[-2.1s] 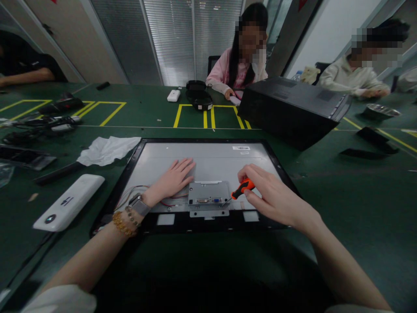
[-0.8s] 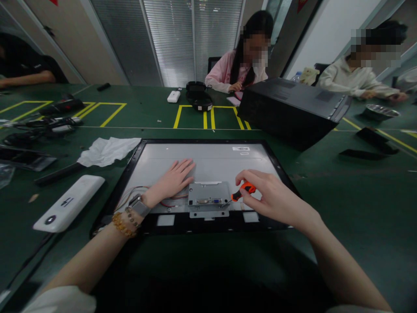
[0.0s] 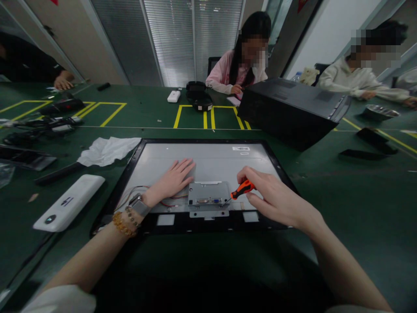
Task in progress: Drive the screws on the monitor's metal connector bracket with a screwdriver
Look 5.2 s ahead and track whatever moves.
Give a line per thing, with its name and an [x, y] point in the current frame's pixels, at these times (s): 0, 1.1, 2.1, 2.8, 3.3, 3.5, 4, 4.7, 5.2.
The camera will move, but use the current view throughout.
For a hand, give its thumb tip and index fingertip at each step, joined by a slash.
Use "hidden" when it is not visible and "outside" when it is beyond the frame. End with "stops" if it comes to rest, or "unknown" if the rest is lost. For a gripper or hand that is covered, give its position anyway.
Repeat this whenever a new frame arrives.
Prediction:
right hand: [246, 192]/[240, 189] [237, 189]/[239, 192] [243, 196]/[238, 189] [241, 189]/[235, 182] [246, 192]/[240, 189] [241, 188]/[237, 185] [247, 194]/[239, 191] [233, 193]/[238, 188] [243, 193]/[235, 186]

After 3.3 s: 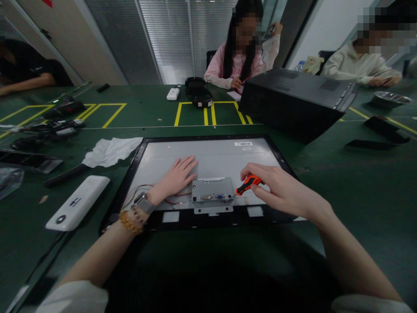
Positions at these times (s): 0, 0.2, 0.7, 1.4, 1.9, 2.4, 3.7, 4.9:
right hand: [250, 187]/[244, 185] [245, 183]/[241, 181] [251, 189]/[242, 186] [237, 188]/[242, 183] [247, 188]/[238, 181] [241, 184]/[239, 181] [242, 185]/[242, 183] [239, 182]/[241, 184]

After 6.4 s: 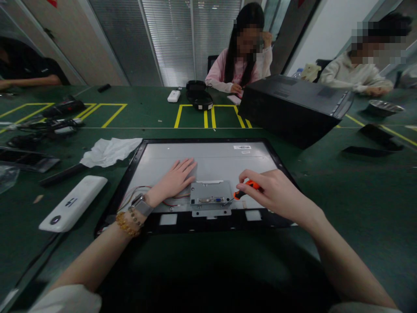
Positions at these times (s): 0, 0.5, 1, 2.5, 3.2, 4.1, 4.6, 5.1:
right hand: [237, 186]/[240, 186] [247, 191]/[243, 190] [241, 191]/[240, 189] [242, 192]/[240, 188] [240, 189]/[238, 187] [242, 195]/[238, 189] [246, 197]/[239, 188] [240, 192]/[244, 188]

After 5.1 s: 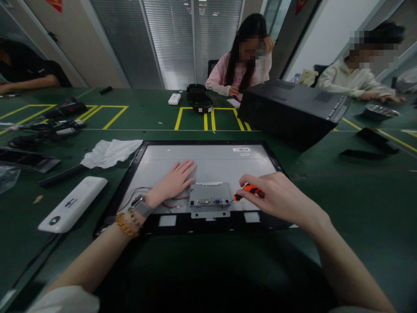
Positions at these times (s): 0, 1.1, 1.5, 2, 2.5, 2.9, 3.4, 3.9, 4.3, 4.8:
right hand: [239, 193]/[242, 189] [244, 196]/[236, 192] [239, 192]/[235, 190] [238, 194]/[237, 194] [239, 194]/[239, 195] [246, 199]/[242, 194] [242, 194]/[242, 194] [239, 192]/[239, 191] stops

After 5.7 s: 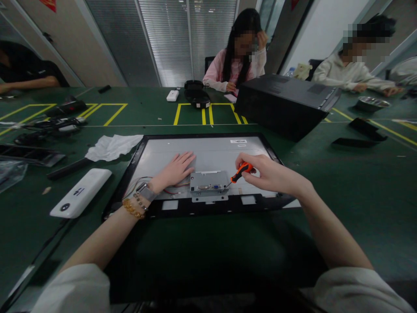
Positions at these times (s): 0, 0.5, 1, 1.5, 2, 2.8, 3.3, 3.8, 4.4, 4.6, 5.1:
right hand: [242, 174]/[239, 172] [239, 172]/[240, 171] [236, 173]/[237, 173] [239, 175]/[238, 174] [237, 175]/[237, 172] [236, 170]/[235, 171] [232, 174]/[238, 174] [239, 175]/[236, 172] [235, 171]/[232, 164] stops

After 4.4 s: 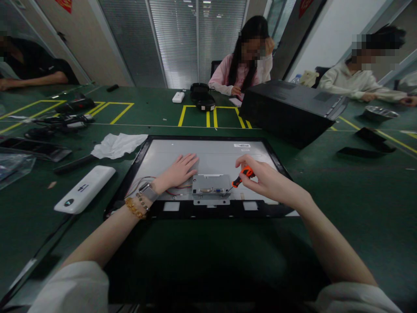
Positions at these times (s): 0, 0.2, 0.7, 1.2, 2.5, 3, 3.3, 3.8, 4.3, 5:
right hand: [239, 176]/[235, 169] [239, 177]/[236, 172] [237, 176]/[236, 171] [235, 175]/[240, 174] [243, 181]/[240, 179] [243, 180]/[238, 174] [239, 179]/[237, 175] [243, 181]/[239, 178] stops

